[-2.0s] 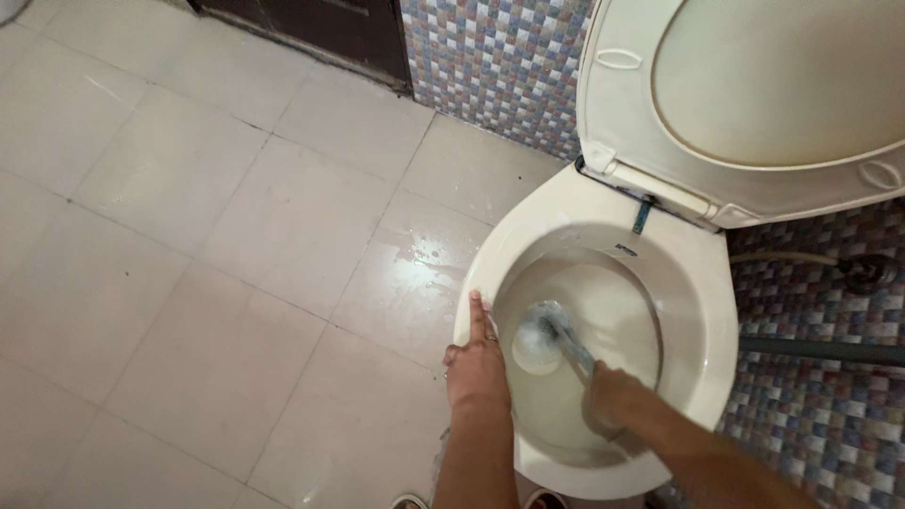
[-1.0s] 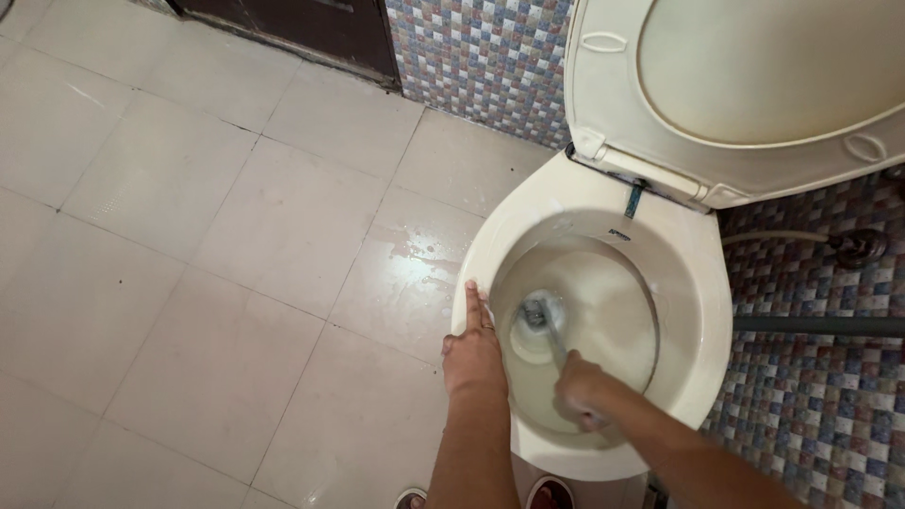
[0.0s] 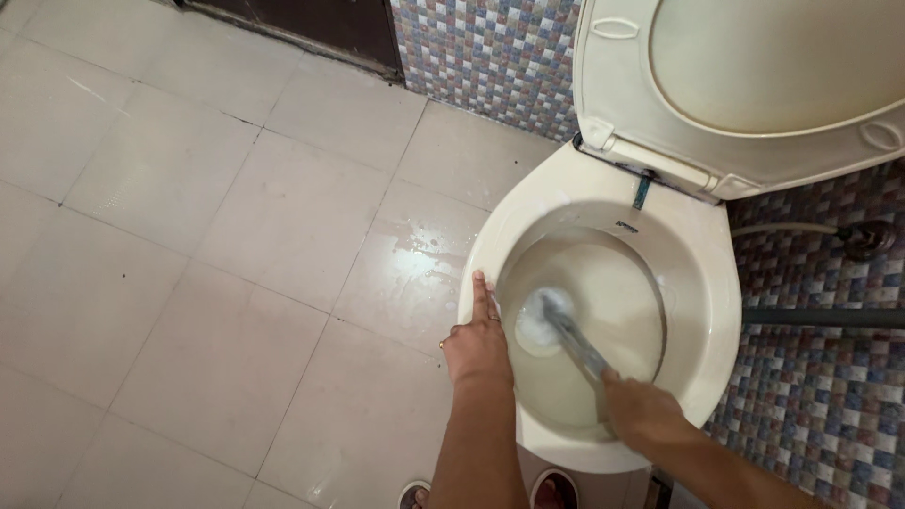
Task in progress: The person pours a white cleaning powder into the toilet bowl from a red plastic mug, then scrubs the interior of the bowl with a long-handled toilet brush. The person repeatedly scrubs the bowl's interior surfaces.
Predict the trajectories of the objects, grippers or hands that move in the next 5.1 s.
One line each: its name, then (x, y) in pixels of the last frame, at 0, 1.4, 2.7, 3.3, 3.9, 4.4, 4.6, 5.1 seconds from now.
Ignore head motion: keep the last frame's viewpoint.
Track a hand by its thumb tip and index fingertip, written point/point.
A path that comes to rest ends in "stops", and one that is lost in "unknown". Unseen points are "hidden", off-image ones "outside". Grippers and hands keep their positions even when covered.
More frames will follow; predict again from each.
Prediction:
grey long-handled toilet brush: (585, 353) (586, 328) (581, 367) (568, 347) (590, 400) (581, 353) (658, 369) (562, 343)
left hand: (482, 356)/(484, 286) (486, 360)/(486, 284) (507, 419)/(483, 305) (483, 363)/(482, 305) (485, 369)/(487, 302) (498, 401)/(485, 300) stops
right hand: (610, 413)/(612, 381) (605, 353)/(608, 353) (605, 420)/(614, 415) (580, 396)/(580, 362) (644, 467)/(616, 418) (595, 372)/(588, 368) (736, 438)/(704, 425) (578, 364)/(570, 367)

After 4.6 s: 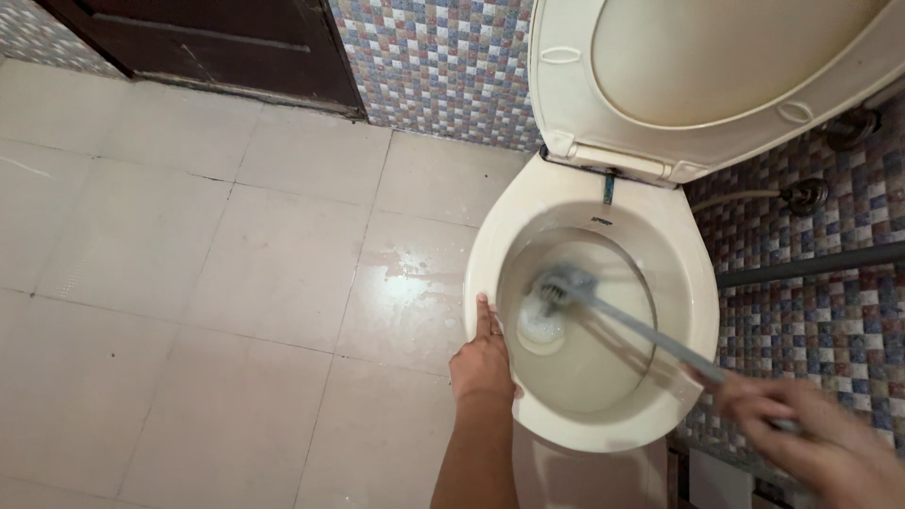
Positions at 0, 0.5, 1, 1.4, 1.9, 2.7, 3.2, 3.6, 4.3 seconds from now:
grey long-handled toilet brush: (653, 336) (562, 331) (582, 377) (566, 330) (575, 352) (583, 351) (588, 375) (565, 347) (598, 331)
left hand: (514, 397)/(484, 304) (515, 400)/(485, 304) (514, 403)/(484, 306) (516, 403)/(483, 304) (518, 414)/(483, 307) stops
right hand: (734, 385)/(704, 380) (580, 347)/(573, 352) (632, 436)/(619, 395) (587, 377)/(583, 354) (618, 423)/(619, 393) (615, 406)/(621, 380) (651, 434)/(627, 407) (584, 385)/(577, 358) (642, 381)/(632, 377)

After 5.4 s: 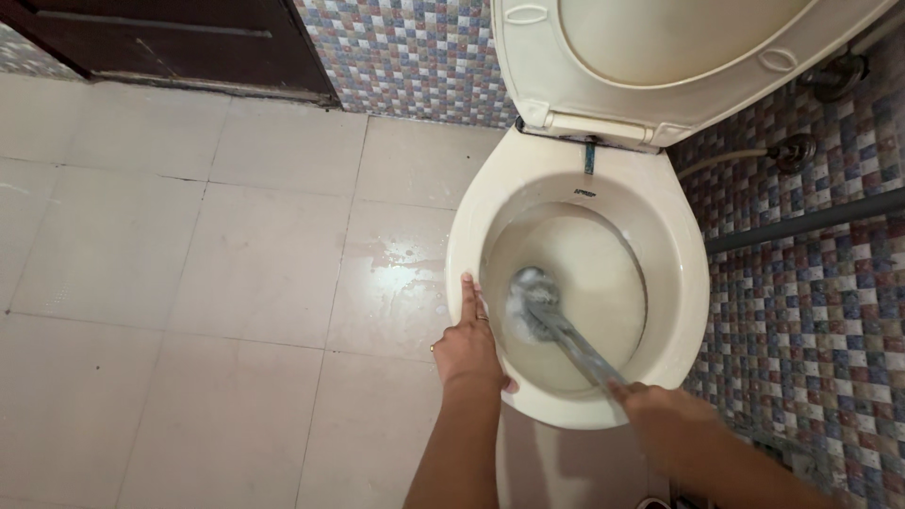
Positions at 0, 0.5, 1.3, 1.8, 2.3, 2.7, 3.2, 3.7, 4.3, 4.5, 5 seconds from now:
grey long-handled toilet brush: (581, 352) (561, 322) (577, 348) (560, 314) (567, 315) (616, 352) (571, 332) (636, 283) (614, 284) (636, 290) (602, 303)
left hand: (509, 394)/(466, 283) (509, 395)/(466, 283) (503, 380)/(474, 294) (500, 333)/(498, 327) (531, 327)/(526, 321) (528, 342)/(519, 331) (516, 334)/(504, 327) (494, 343)/(484, 333) (492, 347)/(485, 338) stops
right hand: (635, 408)/(616, 379) (590, 368)/(586, 356) (623, 408)/(614, 381) (592, 362)/(581, 350) (601, 358)/(590, 339) (686, 387)/(633, 364) (619, 373)/(584, 342) (743, 342)/(703, 331) (704, 350)/(661, 327) (711, 347)/(667, 332) (685, 374)/(649, 349)

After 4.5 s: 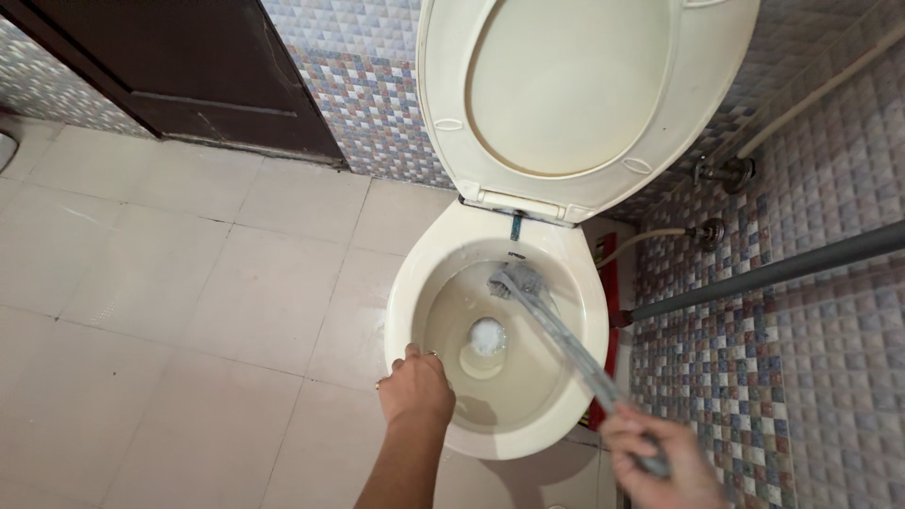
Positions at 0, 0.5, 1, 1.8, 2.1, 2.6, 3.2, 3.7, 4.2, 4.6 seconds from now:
grey long-handled toilet brush: (567, 344) (535, 352) (520, 377) (520, 321) (531, 426) (611, 303) (602, 348) (583, 380) (555, 400) (589, 390)
left hand: (432, 383)/(430, 375) (433, 386)/(430, 378) (413, 374)/(411, 364) (409, 376)/(410, 367) (407, 378)/(407, 366) (409, 382)/(408, 368) (409, 379)/(410, 367) stops
right hand: (622, 400)/(596, 386) (596, 423)/(576, 399) (568, 460)/(563, 416) (519, 344)/(513, 334) (560, 470)/(548, 431) (685, 339)/(633, 298) (654, 378)/(627, 345) (633, 407)/(606, 369) (618, 425)/(598, 388) (640, 425)/(621, 390)

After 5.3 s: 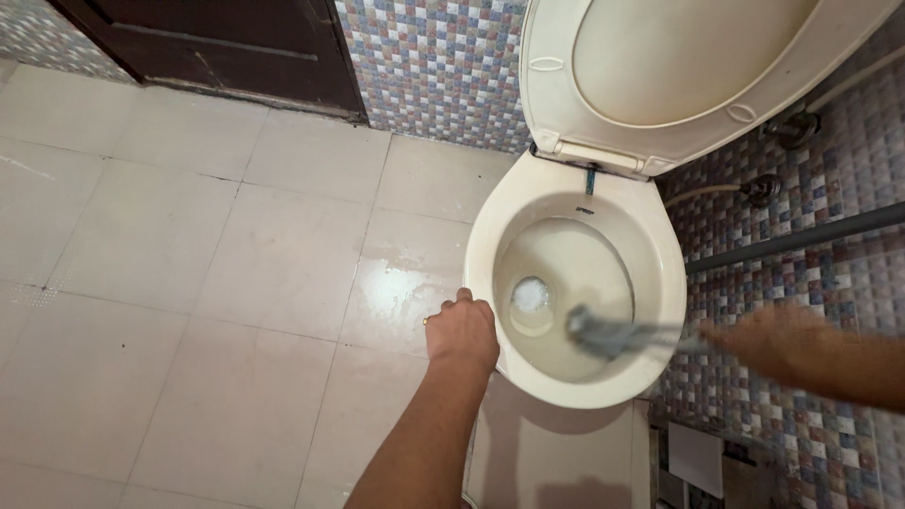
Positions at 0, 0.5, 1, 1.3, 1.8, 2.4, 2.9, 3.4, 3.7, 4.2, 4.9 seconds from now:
grey long-handled toilet brush: (659, 335) (669, 287) (670, 293) (615, 337) (588, 310) (574, 310) (588, 309) (581, 347) (574, 314) (573, 312) (582, 304)
left hand: (476, 337)/(473, 325) (478, 342)/(473, 327) (478, 335)/(476, 322) (467, 336)/(465, 324) (515, 339)/(507, 328) (530, 345)/(520, 340) (527, 340)/(516, 337) (514, 342)/(503, 337) (512, 340)/(501, 336) (517, 333)/(503, 328) (445, 309)/(439, 304)
right hand: (753, 353)/(697, 325) (761, 313)/(708, 285) (752, 305)/(708, 292) (724, 373)/(681, 337) (587, 377)/(599, 383) (577, 385)/(592, 379) (599, 377)/(607, 371) (647, 400)/(640, 376) (595, 381)/(599, 365) (590, 383)/(597, 374) (556, 353)/(563, 362)

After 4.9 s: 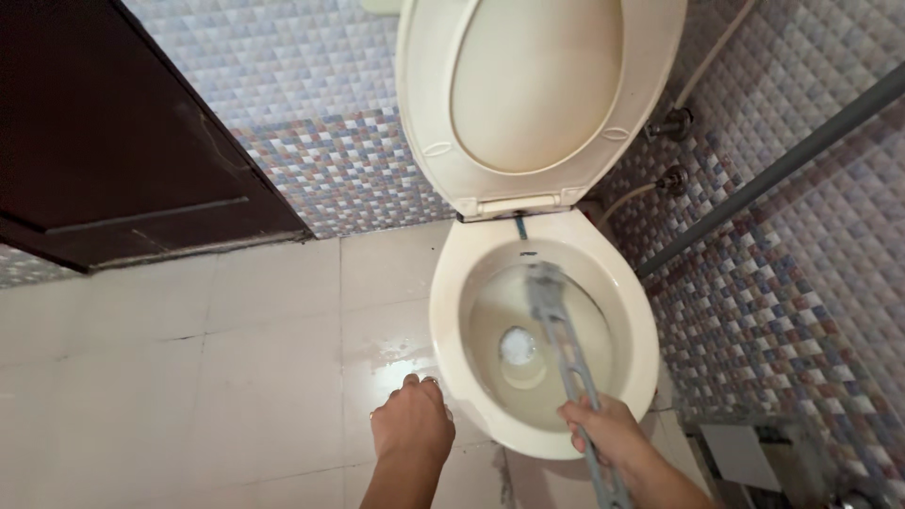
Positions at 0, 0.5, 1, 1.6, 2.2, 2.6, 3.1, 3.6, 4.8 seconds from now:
grey long-handled toilet brush: (567, 356) (535, 350) (563, 409) (555, 423) (519, 423) (518, 359) (528, 399) (516, 364) (494, 327)
left hand: (433, 413)/(426, 408) (402, 389)/(396, 380) (431, 338)/(426, 328) (397, 325)/(396, 316) (362, 339)/(367, 326) (399, 325)/(402, 314) (435, 315)/(438, 304) (426, 295)/(440, 285) (442, 287)/(458, 276)
right hand: (561, 415)/(571, 422) (517, 387)/(522, 402) (510, 419)/(509, 430) (504, 437)/(499, 454) (479, 415)/(466, 430) (471, 386)/(471, 397) (469, 394)/(467, 401) (465, 371)/(454, 381) (471, 334)/(456, 341)

